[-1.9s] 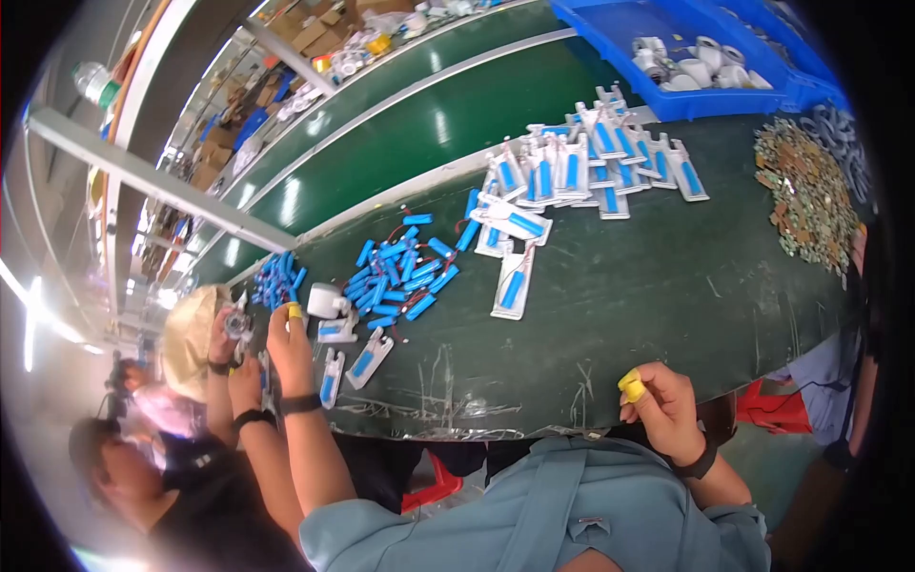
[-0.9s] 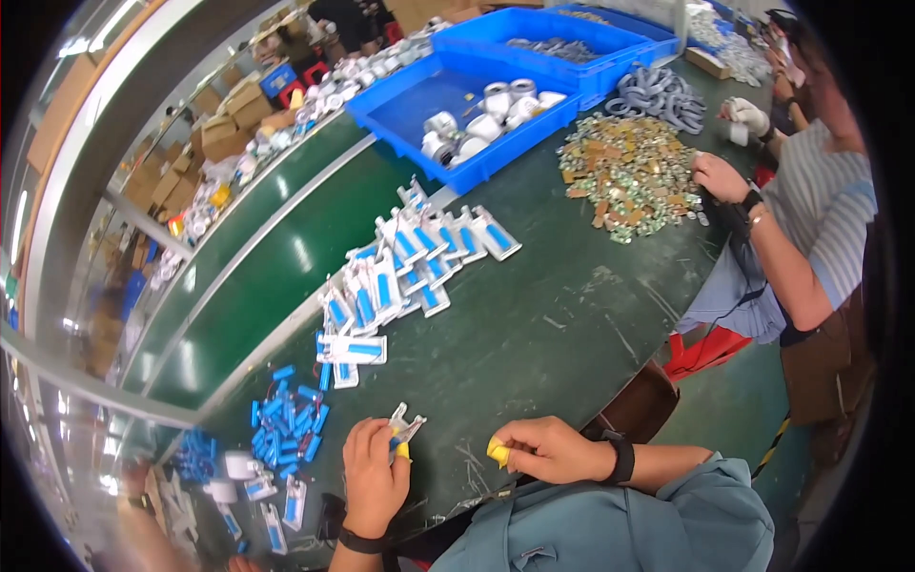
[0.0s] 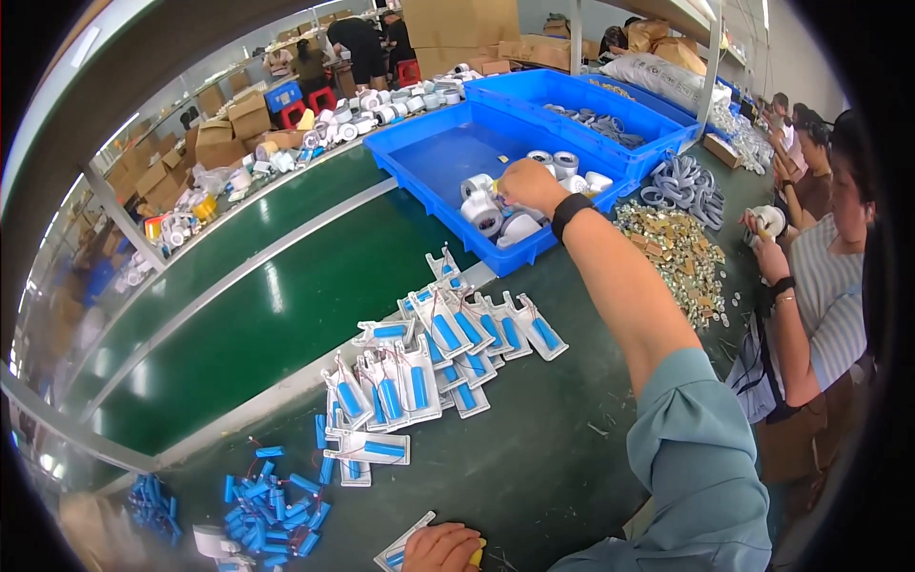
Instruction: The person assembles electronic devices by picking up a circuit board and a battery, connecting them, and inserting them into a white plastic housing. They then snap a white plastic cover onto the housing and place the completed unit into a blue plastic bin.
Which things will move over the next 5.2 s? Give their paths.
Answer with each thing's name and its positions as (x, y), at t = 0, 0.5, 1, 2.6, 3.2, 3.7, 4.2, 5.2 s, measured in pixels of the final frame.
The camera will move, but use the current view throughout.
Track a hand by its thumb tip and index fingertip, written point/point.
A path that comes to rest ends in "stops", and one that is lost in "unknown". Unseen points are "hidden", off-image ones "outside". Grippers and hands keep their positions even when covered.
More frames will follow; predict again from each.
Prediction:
white round housing with wired circuit board: hidden (517, 305) (559, 455) (561, 447) stops
white plastic cover: hidden hidden hidden hidden (280, 536) (581, 563) (587, 562) (589, 565)
blue cylindrical battery: hidden hidden (555, 491) (539, 510) (543, 486) stops
left hand: (478, 555)/(480, 543) (466, 556)/(473, 537) outside (211, 456)/(208, 457) (260, 554)/(260, 538) (494, 570)/(501, 552) (504, 561)/(520, 540) (505, 556)/(527, 532)
right hand: (503, 191)/(508, 191) (552, 301)/(534, 312) (599, 472)/(584, 474) (533, 529)/(530, 509) (554, 535)/(551, 512) (554, 559)/(546, 533) (553, 558)/(545, 535) (552, 557)/(551, 525)

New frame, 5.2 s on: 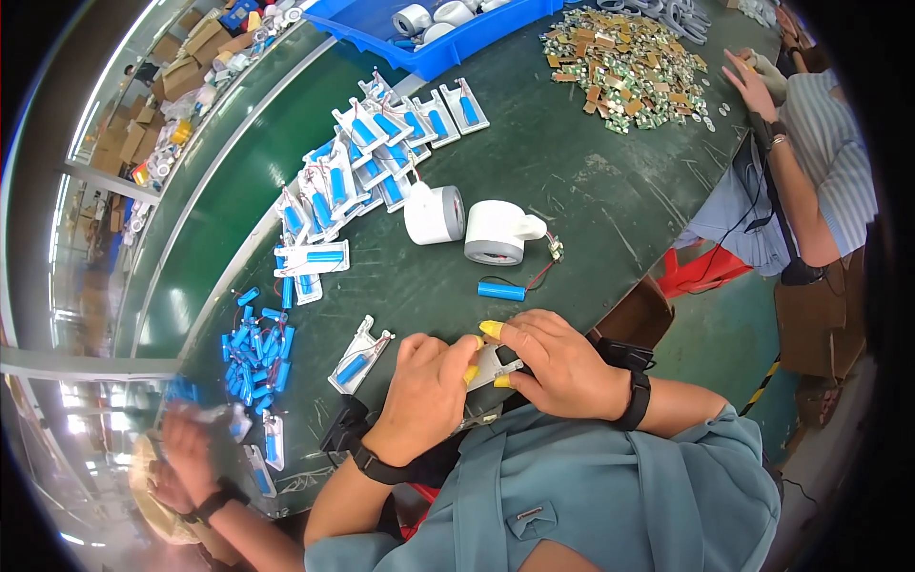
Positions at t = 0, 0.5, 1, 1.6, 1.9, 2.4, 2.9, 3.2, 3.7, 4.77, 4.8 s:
white round housing with wired circuit board: (497, 232) (497, 232) (497, 232) (507, 243) (500, 259) (486, 276) (502, 295) (508, 318) (513, 330) stops
white plastic cover: (489, 366) (466, 366) (439, 384) (406, 387) (414, 386) (357, 384) (382, 352) stops
blue cylindrical battery: (502, 290) (502, 290) (504, 324) (464, 387) (426, 392) (414, 382) (398, 368) (384, 357) stops
left hand: (456, 374)/(470, 340) (403, 472)/(405, 457) (455, 409)/(424, 360) (462, 409)/(426, 359) (422, 418)/(401, 376) (459, 360)/(433, 328) (455, 375)/(453, 339) (451, 385)/(457, 357) stops
right hand: (512, 380)/(493, 330) (519, 364)/(500, 328) (533, 330)/(515, 312) (508, 385)/(484, 375) (527, 359)/(509, 338) (501, 322)/(510, 247) (518, 337)/(528, 266) (527, 354)/(527, 280) (528, 364)/(529, 292) stops

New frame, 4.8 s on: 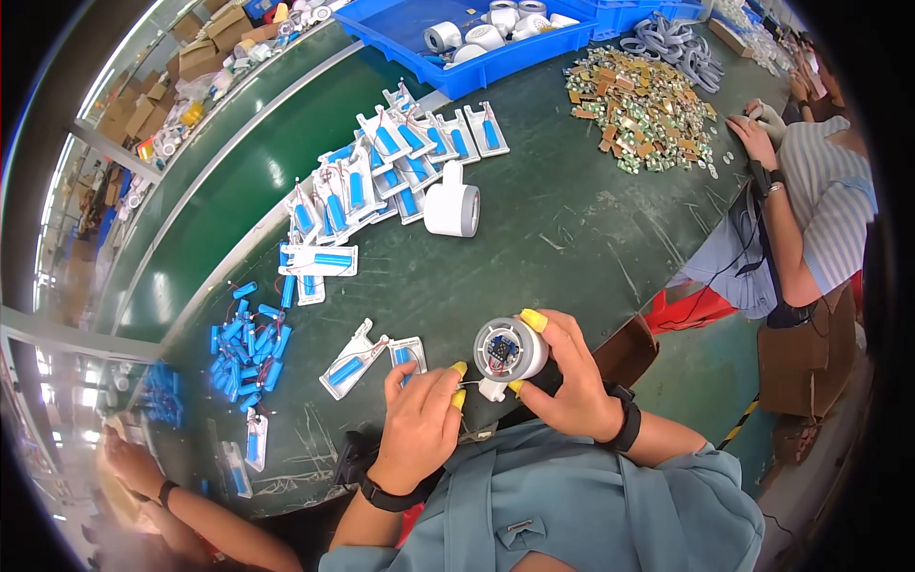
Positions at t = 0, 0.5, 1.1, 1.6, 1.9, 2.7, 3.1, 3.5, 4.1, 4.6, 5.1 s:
right hand: (528, 380)/(529, 315) (529, 377)/(529, 312) (526, 377)/(529, 314) (527, 380)/(529, 316) (524, 381)/(526, 318) (523, 382)/(527, 315) (531, 372)/(538, 299) stops

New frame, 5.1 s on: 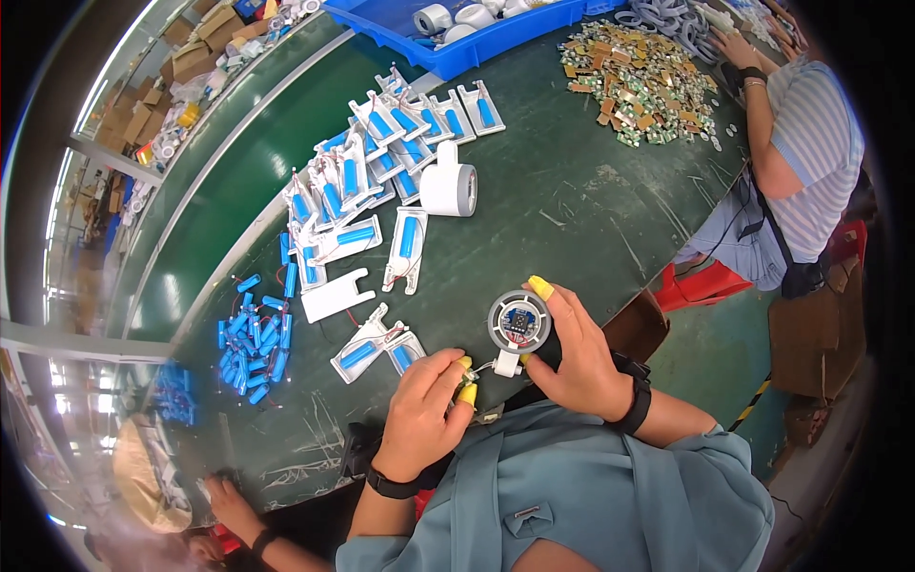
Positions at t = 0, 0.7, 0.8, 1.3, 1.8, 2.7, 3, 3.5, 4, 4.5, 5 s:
white round housing with wired circuit board: (519, 323) (521, 320) (521, 320) (523, 309) (487, 311) (484, 318) (485, 323) stops
white plastic cover: (405, 352) (405, 352) (405, 352) (405, 352) (427, 362) (442, 362) stops
blue cylindrical battery: (402, 357) (402, 357) (402, 357) (402, 357) (424, 362) (438, 362) stops
left hand: (463, 396)/(465, 363) (451, 394)/(448, 358) (462, 394)/(461, 359) (499, 395)/(499, 365) (470, 410)/(470, 365) (466, 415)/(473, 369) (463, 408)/(460, 372) (458, 411)/(460, 380) (462, 408)/(462, 382) (465, 412)/(464, 384) (475, 416)/(475, 387)
right hand: (536, 352)/(538, 282) (538, 348)/(540, 280) (538, 350)/(538, 281) (540, 343)/(547, 276) (512, 354)/(510, 273) (502, 363)/(507, 274) (502, 359)/(502, 282) stops

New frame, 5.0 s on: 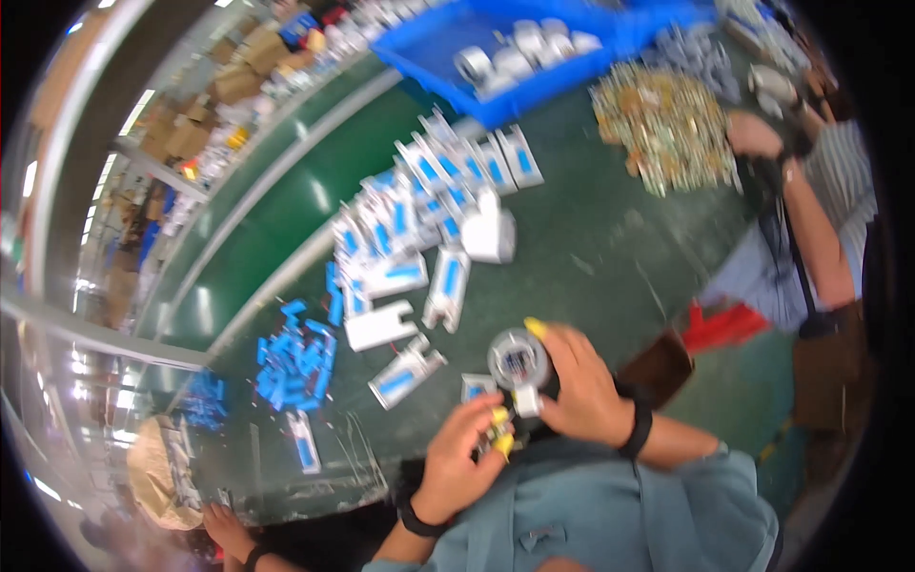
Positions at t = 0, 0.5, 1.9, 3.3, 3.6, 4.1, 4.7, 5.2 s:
white round housing with wired circuit board: (518, 362) (521, 364) (510, 372) (503, 376) (503, 362) (513, 361) (526, 378) (541, 400)
white plastic cover: (478, 389) (479, 387) (461, 390) (477, 436) (479, 415) (481, 378) (501, 408) (516, 433)
left hand: (501, 442)/(503, 416) (505, 434)/(505, 407) (495, 430)/(494, 410) (464, 425)/(466, 411) (483, 430)/(477, 408) (501, 425)/(495, 406) (511, 428)/(499, 401) (494, 431)/(483, 405)
right hand: (535, 394)/(536, 327) (530, 396)/(535, 333) (528, 399)/(525, 341) (510, 411)/(513, 352) (505, 453)/(488, 395) (517, 422)/(503, 400) (533, 405)/(520, 390) (539, 416)/(528, 397)

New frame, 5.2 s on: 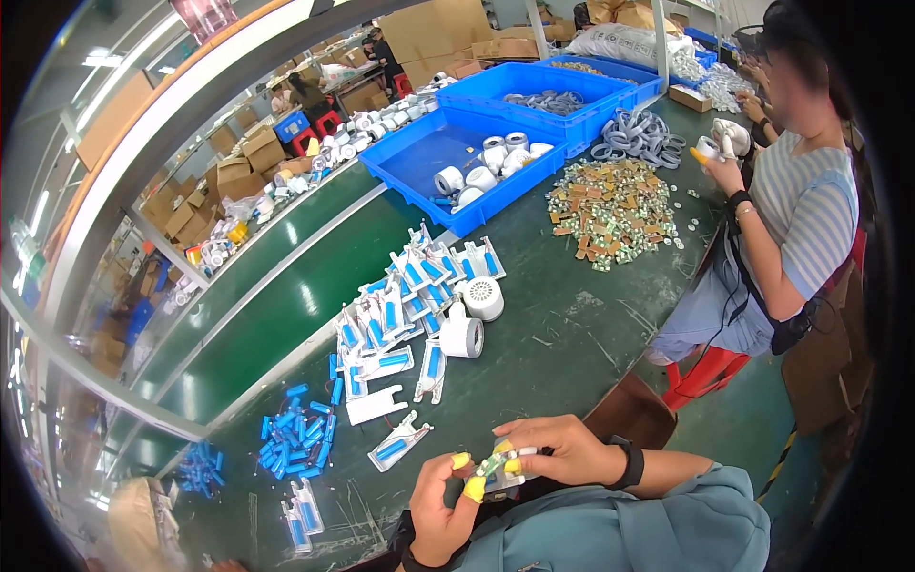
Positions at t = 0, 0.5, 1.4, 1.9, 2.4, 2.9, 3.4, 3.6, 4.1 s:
white round housing with wired circuit board: (515, 449) (522, 467) (417, 169) (418, 171) (416, 160) stops
white plastic cover: (497, 482) (510, 493) (398, 183) (402, 166) stops
white round housing with wired board and battery: (449, 180) (449, 180) (449, 180) (449, 180) (450, 177) (434, 174) (458, 256) (532, 347) (540, 314)
left hand: (477, 482)/(465, 459) (499, 503)/(487, 474) (403, 158)/(405, 152) (397, 154)/(393, 145) (450, 179)/(439, 169) (433, 170)/(413, 167) (443, 250)/(449, 236) (522, 338)/(523, 316) (437, 208)/(437, 215)
right hand: (516, 465)/(504, 450) (512, 483)/(495, 467) (558, 357)/(547, 336) (539, 404)/(523, 382) (534, 406)/(517, 387) (542, 406)/(530, 384) (541, 364)/(563, 276) (526, 398)/(523, 341) (566, 364)/(551, 362)

